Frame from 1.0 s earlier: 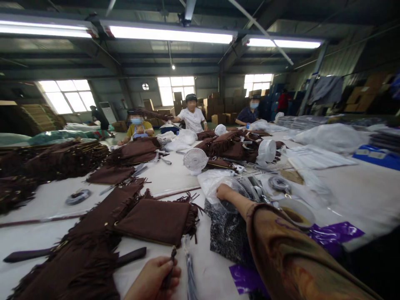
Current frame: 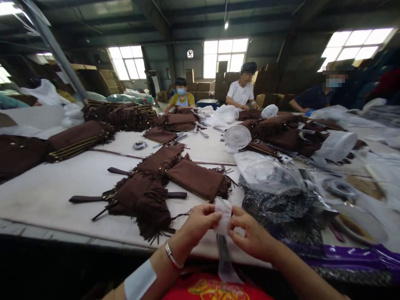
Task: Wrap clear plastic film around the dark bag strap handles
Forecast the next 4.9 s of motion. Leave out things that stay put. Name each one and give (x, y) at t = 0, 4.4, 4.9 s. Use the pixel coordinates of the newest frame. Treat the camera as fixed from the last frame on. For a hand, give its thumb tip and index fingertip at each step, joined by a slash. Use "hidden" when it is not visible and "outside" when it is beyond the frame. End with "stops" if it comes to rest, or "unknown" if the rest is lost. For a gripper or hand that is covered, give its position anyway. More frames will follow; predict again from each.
small translucent white wrapping film piece: (223, 216) (222, 250) (219, 224)
right hand: (231, 233)/(231, 237) (223, 233)/(229, 248) (221, 225)/(224, 236)

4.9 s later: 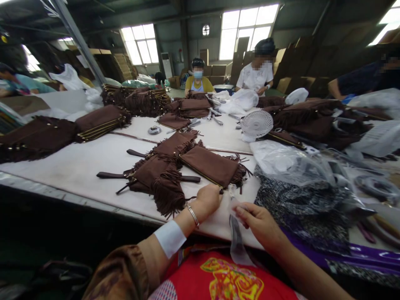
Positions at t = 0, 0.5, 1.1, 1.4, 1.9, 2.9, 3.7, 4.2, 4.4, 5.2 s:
small translucent white wrapping film piece: (234, 208) (231, 206) (232, 203) (231, 200) (228, 199) (220, 205) (218, 197) (218, 196) (220, 193) (216, 200)
left hand: (222, 197)/(219, 198) (227, 196)/(225, 198) (230, 183)/(226, 185) (230, 184)/(224, 188) (230, 185)/(226, 190) (214, 198)/(214, 203) (214, 192)/(215, 196) (220, 188)/(217, 192) (222, 190)/(219, 192) (222, 187)/(220, 189)
right hand: (236, 208)/(238, 219) (238, 204)/(241, 214) (233, 206)/(235, 210) (230, 204)/(234, 209) (228, 200)/(232, 207) (223, 197)/(225, 203) (222, 196)/(223, 200) (222, 193)/(222, 198) (228, 190)/(225, 190) (227, 190)/(222, 186)

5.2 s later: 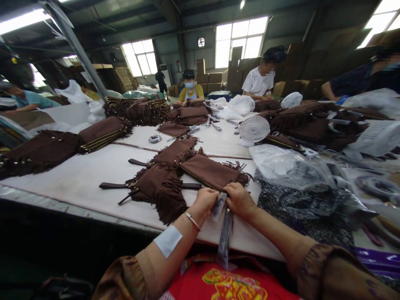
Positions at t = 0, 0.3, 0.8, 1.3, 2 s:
left hand: (223, 193)/(221, 195) (220, 193)/(219, 194) (215, 191)/(216, 195) (225, 201)/(225, 202) (221, 202)/(220, 205)

